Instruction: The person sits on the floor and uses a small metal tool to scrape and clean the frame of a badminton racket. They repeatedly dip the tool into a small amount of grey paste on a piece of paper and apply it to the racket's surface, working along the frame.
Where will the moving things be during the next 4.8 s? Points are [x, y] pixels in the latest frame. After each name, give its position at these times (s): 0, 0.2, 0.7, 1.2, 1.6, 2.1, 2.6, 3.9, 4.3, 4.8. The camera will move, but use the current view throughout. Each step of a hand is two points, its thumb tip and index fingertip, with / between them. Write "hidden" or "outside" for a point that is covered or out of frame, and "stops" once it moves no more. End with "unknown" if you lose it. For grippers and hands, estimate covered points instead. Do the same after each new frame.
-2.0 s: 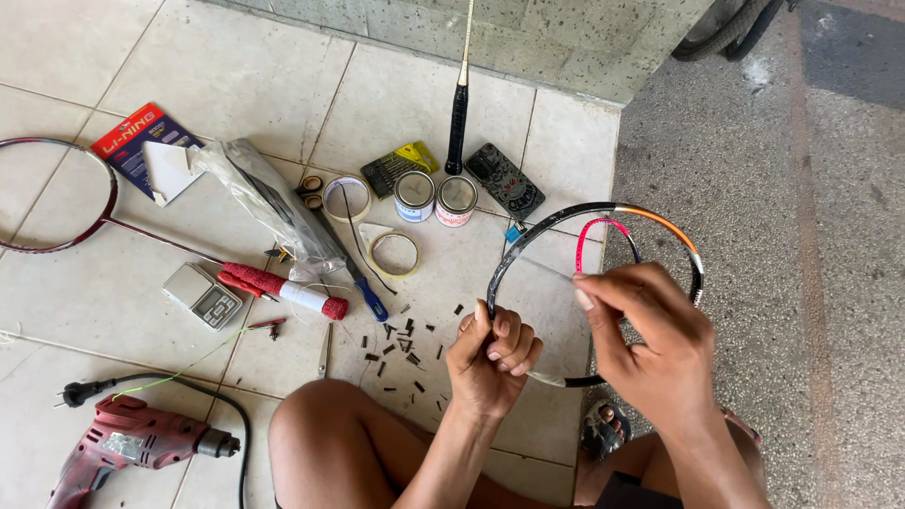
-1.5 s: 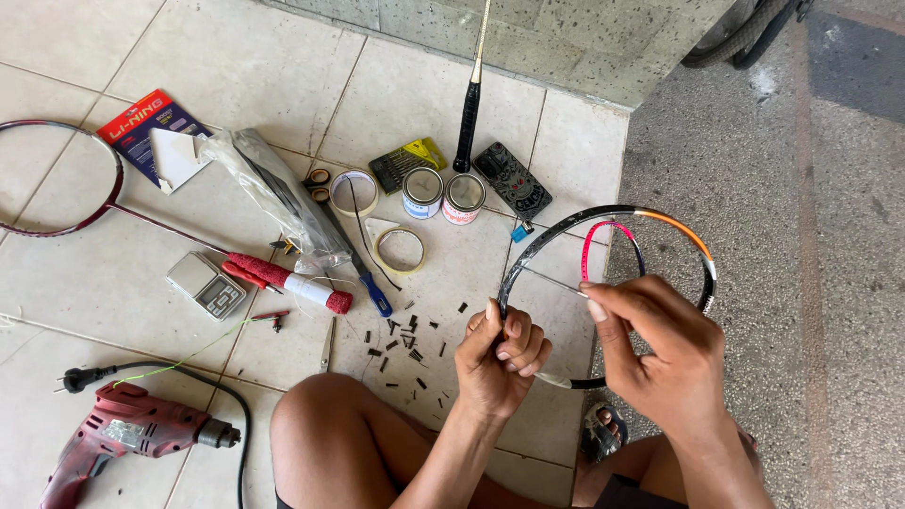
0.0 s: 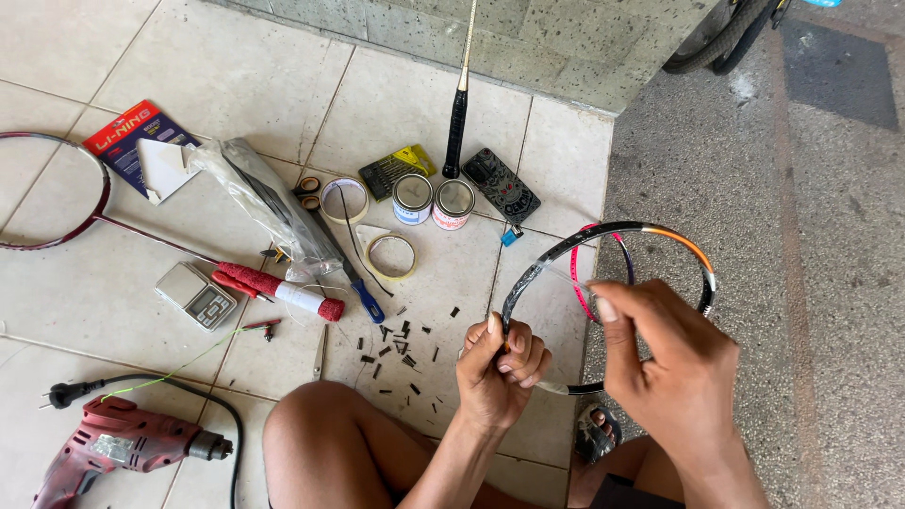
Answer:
black and orange badminton racket: [645, 228] [639, 224] [639, 229] [672, 246] [609, 209] [633, 231] [631, 230] [659, 242] [672, 242] [672, 248]
thin metal tool: [568, 279] [569, 271] [548, 292] [619, 320] [576, 291] [524, 281] [547, 266] [569, 300] [615, 293] [610, 321]
left hand: [499, 319]/[518, 352] [495, 318]/[515, 349] [493, 322]/[516, 353] [524, 341]/[546, 371] [476, 314]/[501, 346] [486, 319]/[501, 348] [490, 322]/[503, 349] [508, 325]/[530, 358] [523, 337]/[547, 371] [524, 340]/[548, 372]
right hand: [608, 303]/[594, 292] [606, 299]/[595, 287] [587, 312]/[579, 299] [676, 360]/[651, 337] [618, 317]/[609, 300] [572, 291]/[560, 281] [583, 294]/[577, 282] [626, 323]/[603, 320] [662, 339]/[642, 330] [655, 352]/[633, 340]

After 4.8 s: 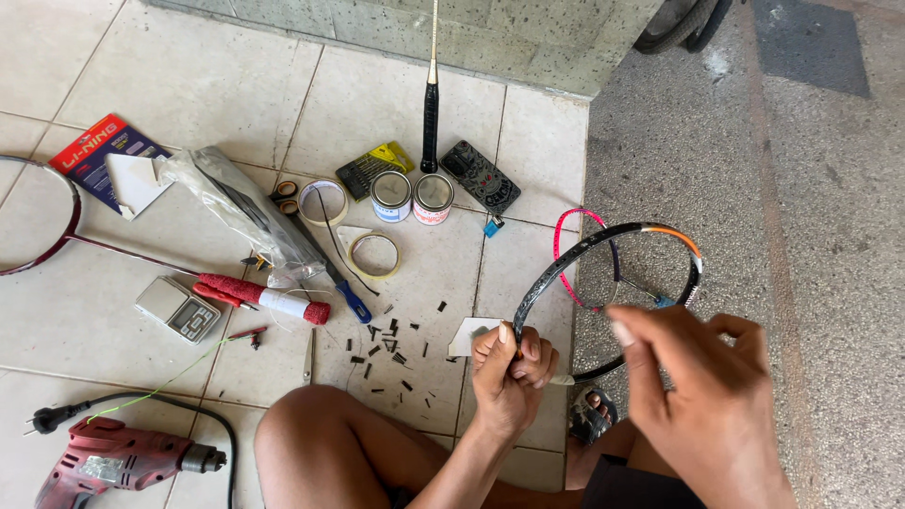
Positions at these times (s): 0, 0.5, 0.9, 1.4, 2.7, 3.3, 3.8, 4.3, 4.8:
black and orange badminton racket: [645, 228] [657, 238] [665, 259] [692, 263] [718, 316] [715, 316] [714, 315] [621, 291] [659, 282]
thin metal tool: [585, 304] [550, 284] [549, 277] [612, 310] [688, 389] [698, 376] [687, 377] [627, 452] [505, 356]
left hand: [506, 329]/[532, 359] [500, 327]/[525, 360] [503, 330]/[517, 362] [525, 338]/[546, 374] [594, 390]/[610, 413] [599, 383]/[612, 409] [599, 382]/[610, 409] [561, 348]/[586, 366] [596, 350]/[610, 371]
right hand: [631, 331]/[609, 322] [583, 290]/[574, 285] [575, 276]/[569, 278] [653, 336]/[639, 327] [767, 439]/[728, 402] [772, 425]/[737, 389] [770, 425]/[730, 389] [661, 473]/[651, 464] [532, 374]/[514, 367]

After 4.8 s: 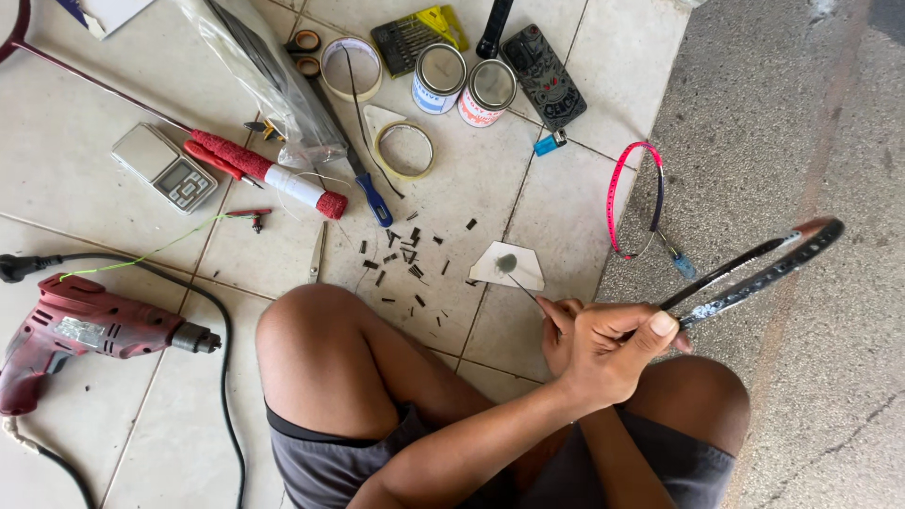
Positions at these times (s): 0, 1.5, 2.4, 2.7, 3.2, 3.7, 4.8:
black and orange badminton racket: [789, 262] [786, 267] [824, 297] [826, 297] [831, 298] [838, 298] [854, 294]
thin metal tool: [526, 291] [856, 431] [821, 367] [832, 364] [831, 368] [850, 378] [794, 388]
left hand: [674, 321]/[685, 347] [660, 327]/[670, 355] [678, 345]/[673, 371] [681, 348]/[674, 374] [683, 349]/[676, 375] [685, 350]/[679, 376] [715, 363]/[717, 380]
right hand: [551, 315]/[534, 305] [867, 466]/[863, 442] outside/[881, 406] outside/[896, 406] outside/[889, 408] outside/[899, 415] [871, 439]/[840, 417]

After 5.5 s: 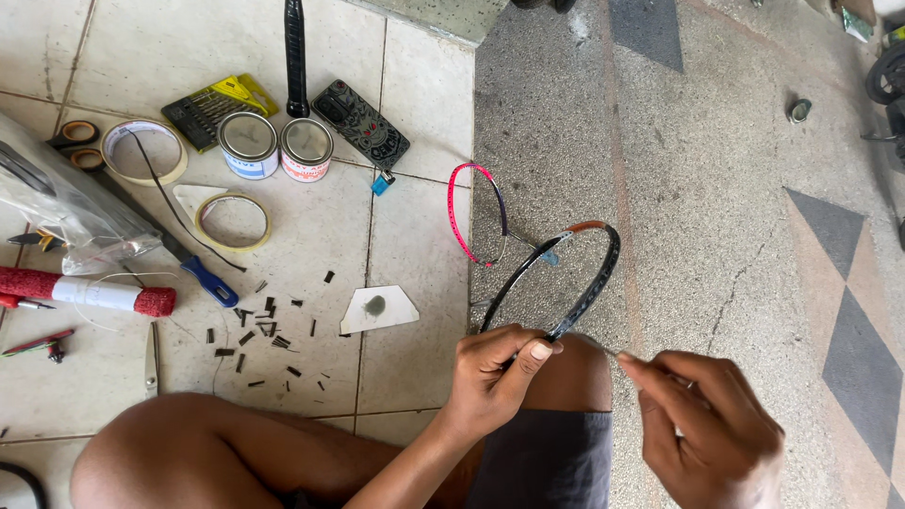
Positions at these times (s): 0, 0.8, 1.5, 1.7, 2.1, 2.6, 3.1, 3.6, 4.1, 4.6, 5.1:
black and orange badminton racket: [612, 254] [620, 258] [639, 277] [639, 276] [643, 277] [642, 272] [668, 289] [695, 284] [573, 113] outside outside
thin metal tool: [598, 345] [628, 345] [672, 347] [654, 377] [673, 360] [671, 360] [745, 275] [784, 357] [658, 353] [460, 307] [391, 330]
left hand: [546, 346]/[558, 351] [555, 352]/[566, 352] [604, 396]/[605, 400] [606, 398]/[606, 400] [608, 402]/[608, 400] [602, 394]/[587, 404] [587, 391]/[589, 394] [467, 312]/[533, 273] [414, 219]/[462, 254] [45, 288]/[148, 309] [3, 352]/[124, 348]
right hand: [653, 362]/[624, 358] [684, 367]/[664, 367] [742, 363]/[701, 369] [735, 394]/[693, 387] [748, 381]/[706, 368] [719, 383]/[695, 372] [718, 289]/[670, 268] [738, 346]/[727, 358] [626, 326]/[681, 272] [495, 335]/[491, 318] [423, 354]/[412, 345]

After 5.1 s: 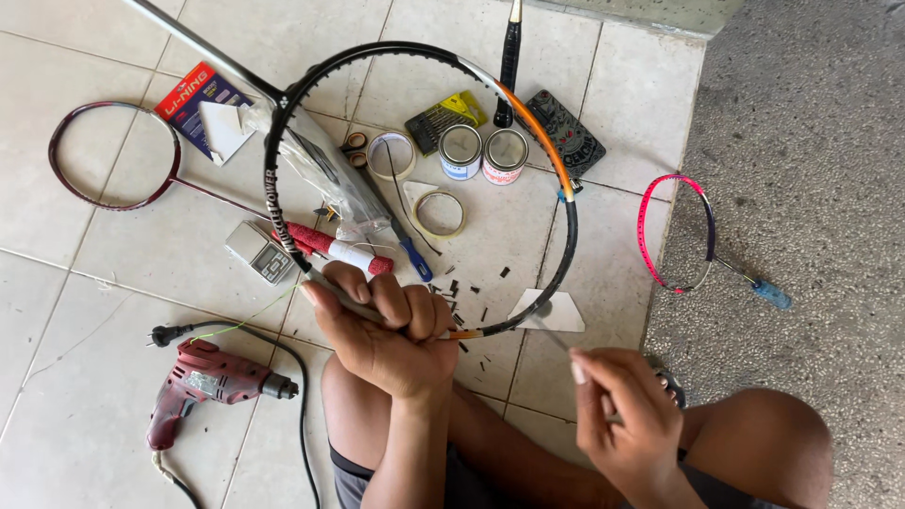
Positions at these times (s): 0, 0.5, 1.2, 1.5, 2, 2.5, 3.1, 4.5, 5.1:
black and orange badminton racket: [368, 51] [350, 66] [410, 109] [539, 155] [674, 223] [637, 199] [615, 187] [718, 211] [734, 258]
thin metal tool: [554, 338] [579, 321] [592, 324] [590, 315] [583, 355] [582, 337] [565, 352] [578, 320] [589, 321]
left hand: [313, 294]/[367, 306] [305, 305]/[361, 316] [377, 377]/[431, 370] [436, 394]/[482, 388] [502, 394]/[526, 392] [474, 388]/[502, 388] [461, 391]/[493, 388] [553, 369]/[556, 369] [688, 501]/[663, 454]
right hand: [582, 369]/[573, 358] [598, 364]/[597, 353] [632, 361]/[614, 348] [639, 360]/[616, 344] [626, 377]/[600, 362] [637, 367]/[607, 357] [624, 380]/[599, 368] [620, 355]/[603, 343] [626, 355]/[610, 341]

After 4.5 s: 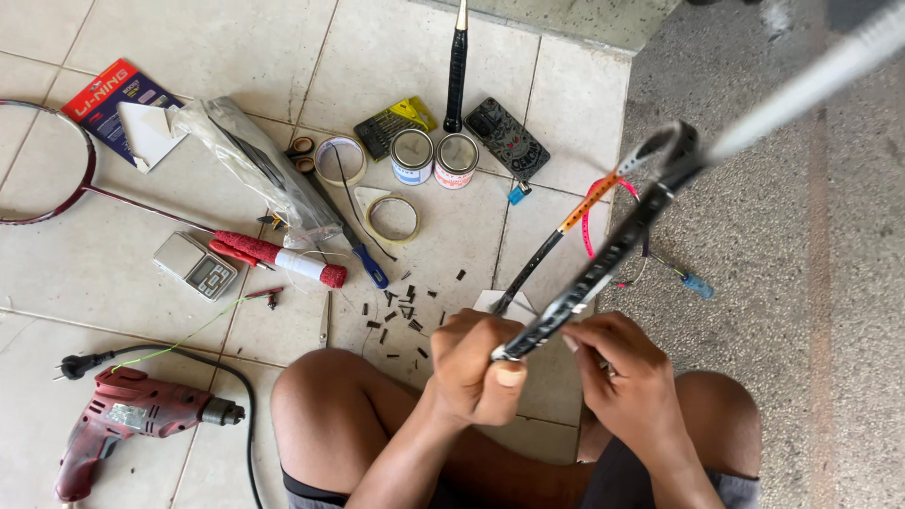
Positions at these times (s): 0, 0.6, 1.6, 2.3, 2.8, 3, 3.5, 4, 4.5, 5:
black and orange badminton racket: [658, 198] [671, 245] [696, 253] [690, 255] [703, 264] [702, 272] [711, 297] [700, 280] [672, 254] [643, 230]
thin metal tool: [534, 314] [545, 314] [552, 363] [553, 354] [558, 349] [578, 315] [547, 361] [554, 333] [545, 363] [547, 350]
left hand: [517, 358]/[519, 360] [647, 474]/[621, 433] [612, 463]/[616, 485] [607, 470]/[608, 486] [615, 469]/[615, 487] [619, 474]/[609, 489] [628, 482]/[630, 493] [624, 473]/[618, 497] [606, 468]/[608, 490] [581, 472]/[591, 475]
right hand: [576, 345]/[559, 335] [581, 345]/[566, 332] [586, 371]/[579, 361] [599, 369]/[582, 359] [616, 369]/[589, 355] [629, 341]/[602, 333] [619, 366]/[584, 358] [610, 359]/[585, 348] [585, 378]/[569, 368] [585, 360]/[573, 354]

